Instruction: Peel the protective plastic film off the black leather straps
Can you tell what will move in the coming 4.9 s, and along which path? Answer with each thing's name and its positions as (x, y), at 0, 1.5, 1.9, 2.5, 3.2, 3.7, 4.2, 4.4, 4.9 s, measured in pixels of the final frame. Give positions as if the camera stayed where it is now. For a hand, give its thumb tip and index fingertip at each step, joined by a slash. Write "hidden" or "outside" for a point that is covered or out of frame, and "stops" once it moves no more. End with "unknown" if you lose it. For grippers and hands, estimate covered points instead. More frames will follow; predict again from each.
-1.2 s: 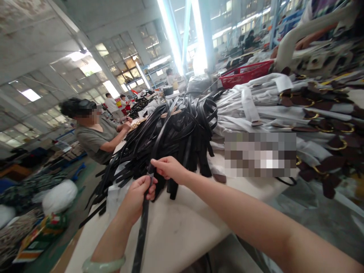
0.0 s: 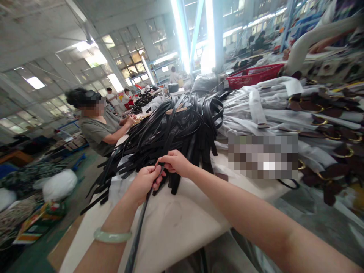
translucent plastic sleeve: hidden hidden hidden hidden (152, 233) (148, 228) (143, 222) (142, 219) (153, 201)
right hand: (158, 159)/(159, 165) (165, 164)/(162, 164) (163, 166)/(162, 166) (154, 193)/(152, 194) (156, 203)/(138, 208) (157, 199)/(141, 201) (164, 156)/(164, 163) (169, 147)/(170, 154) (170, 149)/(172, 151)

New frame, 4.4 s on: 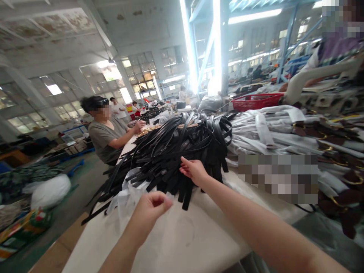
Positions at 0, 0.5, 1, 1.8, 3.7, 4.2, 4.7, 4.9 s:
black leather strap: (188, 158) (191, 157) (186, 159) (184, 156) (182, 167) (173, 176) (179, 119) (160, 100)
translucent plastic sleeve: (159, 227) (166, 212) (161, 216) (161, 218) (153, 220) (153, 243) outside (176, 235)
left hand: (174, 202)/(168, 210) (174, 187)/(173, 188) (170, 190)/(164, 196) (170, 191)/(167, 196) (164, 196)/(160, 208) unknown
right hand: (182, 158)/(182, 165) (182, 160)/(185, 163) (180, 163)/(182, 164) (173, 167)/(172, 170) (174, 164)/(173, 177) (162, 177)/(159, 189) (162, 60)/(150, 119) (145, 83)/(141, 94)

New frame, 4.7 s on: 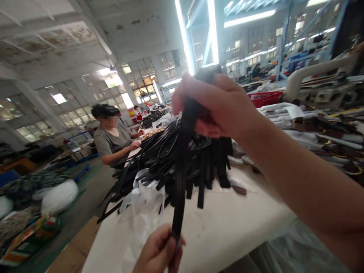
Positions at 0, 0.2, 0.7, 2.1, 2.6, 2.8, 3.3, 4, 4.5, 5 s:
black leather strap: (188, 121) (168, 105) (184, 158) (186, 169) (187, 170) (180, 176) (185, 180) (184, 180) (180, 192) (179, 198)
translucent plastic sleeve: (171, 262) (189, 225) (183, 211) (181, 215) (181, 216) (179, 216) (180, 224) (181, 197) (175, 218) (177, 220)
left hand: (179, 230)/(184, 239) (193, 184)/(196, 191) (187, 180)/(188, 185) (191, 183)/(191, 190) (191, 183)/(190, 189) (188, 180)/(187, 187) (191, 184)/(192, 191) (188, 180)/(188, 188) (182, 179)/(183, 194) (182, 178)/(188, 193)
right hand: (179, 80)/(171, 122) (156, 91)/(151, 101) (183, 162)/(191, 172) (183, 165)/(181, 172) (187, 160)/(188, 168) (180, 177)/(190, 184) (182, 181)/(186, 180) (180, 171)/(187, 179) (180, 176)/(187, 187) (178, 176)/(187, 183)

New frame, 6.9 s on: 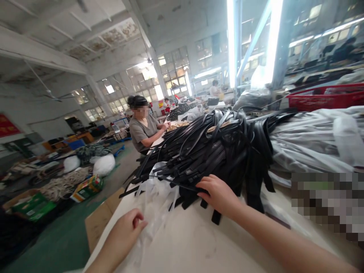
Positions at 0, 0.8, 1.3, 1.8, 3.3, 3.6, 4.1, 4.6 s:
black leather strap: (191, 187) (186, 185) (190, 190) (207, 161) (211, 152) (212, 163) (199, 181) (197, 188)
translucent plastic sleeve: (152, 216) (162, 221) (158, 216) (153, 211) (172, 209) (178, 204) (183, 198) (187, 207)
left hand: (146, 221)/(144, 221) (152, 266)/(159, 266) unknown
right hand: (200, 193)/(196, 191) (195, 190)/(195, 196) (196, 194)/(201, 201) (213, 168)/(209, 170) (213, 159)/(212, 157) (211, 169)/(205, 165) (197, 186)/(196, 184) (196, 192)/(196, 195)

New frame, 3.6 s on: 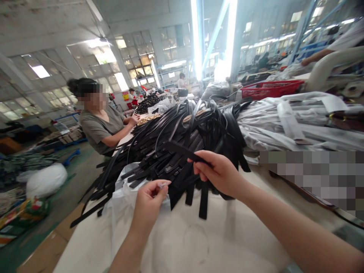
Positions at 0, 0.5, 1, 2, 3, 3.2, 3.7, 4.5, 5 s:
black leather strap: (196, 158) (183, 181) (181, 190) (189, 176) (185, 197) (187, 192) (186, 194) (171, 214) (172, 222)
translucent plastic sleeve: (159, 216) (166, 206) (171, 216) (158, 220) (164, 240) (165, 237) (147, 239) outside outside
left hand: (169, 186)/(168, 186) (172, 192)/(165, 201) (180, 198)/(177, 205) (164, 188)/(165, 193) (177, 197)/(181, 202) (175, 195)/(177, 201) (158, 206)/(158, 215) (137, 231)/(136, 235) (153, 234)/(153, 243)
right hand: (196, 164)/(188, 161) (181, 189)/(180, 186) (180, 196)/(181, 199) (196, 177)/(201, 183) (195, 199)/(192, 201) (191, 195)/(196, 192) (198, 191)/(198, 195) (189, 201)/(189, 205) (188, 204)/(193, 205)

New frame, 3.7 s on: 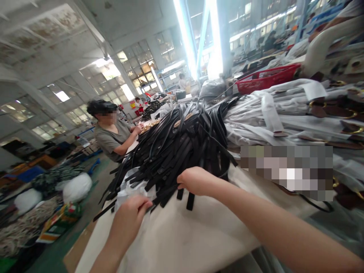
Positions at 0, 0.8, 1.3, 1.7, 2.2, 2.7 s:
black leather strap: (173, 190) (159, 205) (160, 211) (162, 215) (151, 226) (143, 253)
translucent plastic sleeve: (142, 224) outside (98, 271) (98, 268) outside outside
left hand: (150, 200)/(151, 207) (133, 217)/(134, 221) (145, 220)/(148, 227) (160, 218)/(161, 213) (139, 235)/(141, 243) (157, 258)/(142, 236)
right hand: (183, 187)/(184, 190) (173, 195)/(174, 198) (173, 197)/(178, 198) (171, 216)/(168, 212) (173, 208)/(178, 207) (172, 225)/(178, 225)

